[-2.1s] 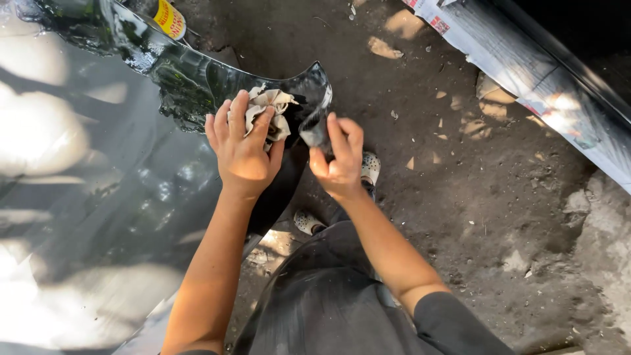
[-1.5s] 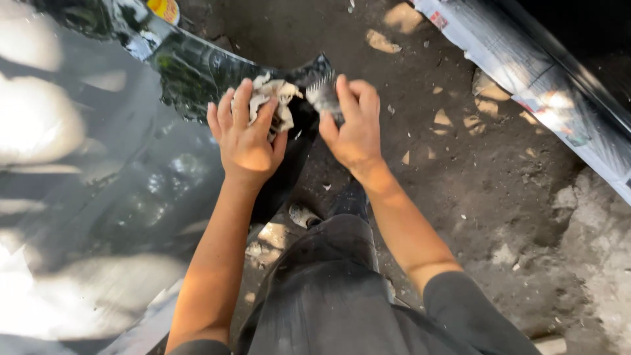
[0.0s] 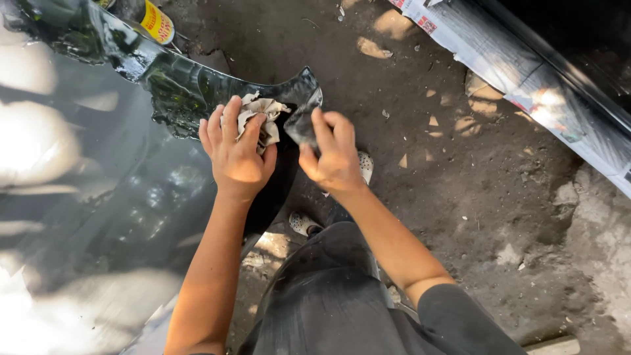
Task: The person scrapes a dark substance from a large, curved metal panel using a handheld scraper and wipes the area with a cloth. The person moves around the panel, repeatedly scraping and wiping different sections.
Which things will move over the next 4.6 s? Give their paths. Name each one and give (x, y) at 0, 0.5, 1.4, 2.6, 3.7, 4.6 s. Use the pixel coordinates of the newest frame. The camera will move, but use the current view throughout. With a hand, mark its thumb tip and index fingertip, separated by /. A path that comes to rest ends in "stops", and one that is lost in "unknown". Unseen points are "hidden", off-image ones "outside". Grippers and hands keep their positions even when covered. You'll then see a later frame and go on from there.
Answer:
dark gray sanding block scraper: (304, 125) (303, 130) (349, 164) (262, 251) (282, 236) (258, 219)
crumpled off-white cloth: (260, 119) (261, 119) (324, 100) (245, 250) (253, 252) (194, 212)
left hand: (271, 145)/(261, 117) (270, 145)/(261, 116) (322, 118)/(327, 107) (255, 254)/(253, 239) (277, 241)/(264, 235) (266, 198)/(251, 221)
right hand: (303, 144)/(315, 110) (305, 144)/(319, 109) (349, 173)/(359, 151) (273, 254)/(242, 249) (276, 252)/(246, 257) (224, 215)/(198, 231)

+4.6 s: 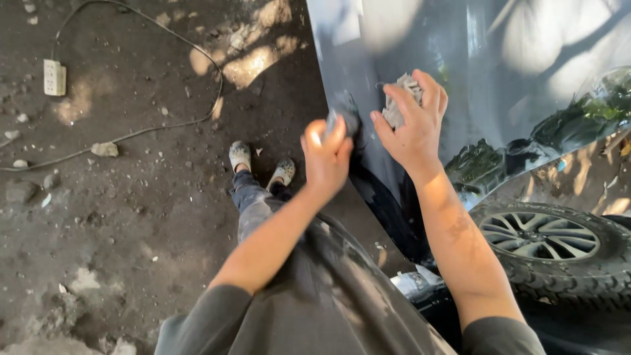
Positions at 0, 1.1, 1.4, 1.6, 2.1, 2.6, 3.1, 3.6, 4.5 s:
dark gray sanding block scraper: (337, 126) (339, 136) (333, 135) (335, 142) (330, 124) (319, 82) (337, 42) outside outside
crumpled off-white cloth: (403, 101) (400, 101) (397, 101) (400, 104) (398, 99) (396, 102) (380, 1) (420, 7) (408, 11)
left hand: (348, 146)/(342, 121) (349, 153)/(345, 130) (342, 155)/(339, 130) (347, 164)/(345, 136) (340, 143)/(336, 118) (337, 103)/(326, 77) (363, 61)/(348, 38) (355, 6)/outside (355, 12)/outside
right hand: (376, 114)/(388, 90) (376, 113)/(386, 94) (374, 113)/(384, 94) (376, 116)/(387, 96) (374, 113)/(383, 92) (366, 124)/(380, 94) (363, 6)/outside (413, 7)/outside (400, 11)/outside

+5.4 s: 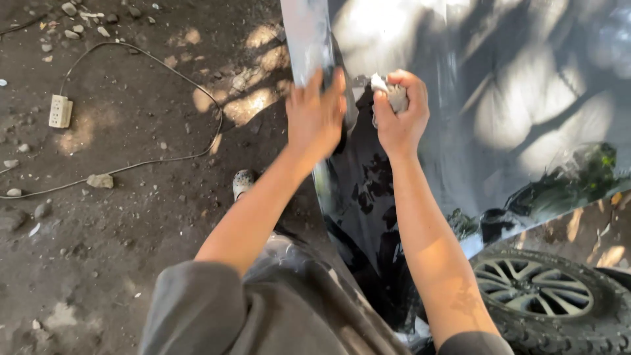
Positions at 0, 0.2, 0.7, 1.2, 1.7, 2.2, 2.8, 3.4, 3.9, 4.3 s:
dark gray sanding block scraper: (328, 86) (321, 45) (322, 110) (327, 101) (312, 94) (322, 121) (321, 123) (314, 133) (306, 126) (294, 113)
crumpled off-white cloth: (390, 96) (387, 96) (382, 99) (375, 95) (346, 112) (393, 82) (383, 86) (381, 88) stops
left hand: (338, 110)/(339, 82) (327, 84)/(329, 55) (340, 113)/(332, 86) (342, 122)/(331, 94) (324, 115)/(316, 88) (334, 123)/(325, 97) (332, 130)/(323, 105) (321, 134)/(318, 111) (320, 137)/(312, 118) (313, 123)/(306, 104)
right hand: (381, 94)/(392, 81) (377, 96)/(388, 83) (375, 96)/(386, 82) (367, 96)/(379, 70) (334, 105)/(340, 103) (387, 74)/(394, 70) (378, 82)/(383, 75) (376, 83)/(382, 77) (375, 85)/(380, 77) (373, 88)/(379, 79)

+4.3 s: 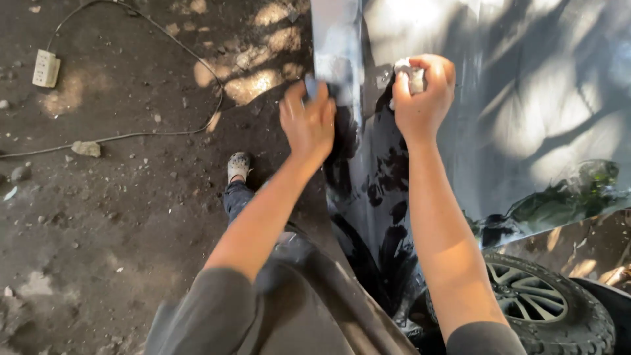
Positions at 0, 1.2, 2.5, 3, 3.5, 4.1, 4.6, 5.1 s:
dark gray sanding block scraper: (315, 92) (314, 82) (361, 96) (355, 24) (356, 54) (369, 64) (339, 26) (355, 55)
left hand: (334, 105)/(330, 84) (338, 104)/(333, 83) (369, 106)/(372, 75) (365, 54)/(363, 24) (370, 60)/(368, 28) (373, 67)/(376, 36) (353, 43)/(343, 11) (360, 76)/(368, 49)
right hand: (404, 75)/(413, 66) (404, 75)/(412, 66) (416, 72)/(424, 62) (414, 68)/(423, 61) stops

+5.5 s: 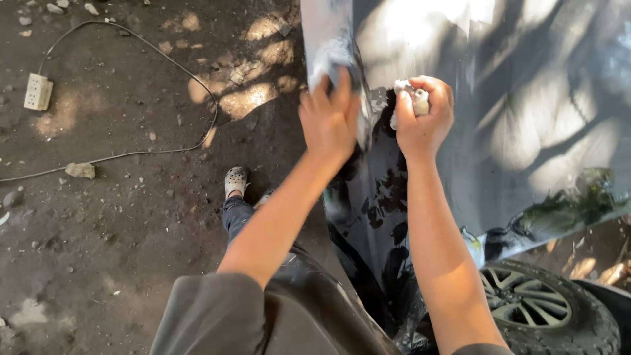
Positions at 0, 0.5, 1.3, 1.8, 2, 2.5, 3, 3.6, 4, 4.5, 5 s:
dark gray sanding block scraper: (341, 81) (329, 74) (352, 136) (321, 116) (305, 100) (312, 139) (295, 82) (303, 96) (310, 138) (335, 75) (357, 127)
left hand: (356, 99)/(345, 71) (337, 89)/(331, 68) (361, 161)/(360, 134) (338, 133)/(334, 114) (319, 113)/(310, 94) (321, 155)/(317, 133) (310, 99)/(301, 76) (313, 113)/(308, 91) (319, 159)/(317, 134) (355, 112)/(355, 81) (363, 143)/(362, 115)

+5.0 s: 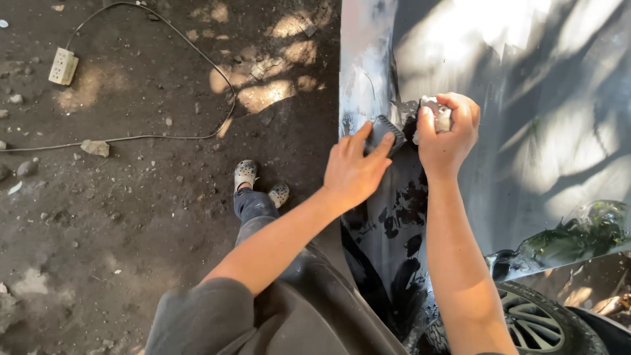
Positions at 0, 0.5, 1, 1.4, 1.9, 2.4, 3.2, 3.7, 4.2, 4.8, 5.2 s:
dark gray sanding block scraper: (383, 137) (373, 32) (385, 40) (380, 13) (381, 31) outside (369, 17) (393, 33) outside (341, 69) (350, 57)
crumpled off-white cloth: (436, 116) (433, 50) (463, 35) (444, 41) (448, 36) (440, 38) (440, 35) (447, 45) outside (423, 21) (431, 7)
left hand: (386, 154)/(389, 126) (381, 51)/(381, 21) (391, 71)/(398, 34) (386, 38)/outside (386, 57)/(394, 20) (361, 7)/outside (377, 35)/(380, 8) (404, 19)/(408, 2) outside (392, 8)/(408, 17) (407, 4)/(432, 10)
right hand: (427, 110)/(440, 101) (419, 45)/(432, 40) (451, 21)/(465, 18) (432, 28)/(441, 26) (435, 24)/(448, 18) (428, 27)/(441, 20) (429, 22)/(442, 15) (481, 31)/(469, 22) outside/(509, 36) (340, 50)/(352, 82) (355, 41)/(356, 66)

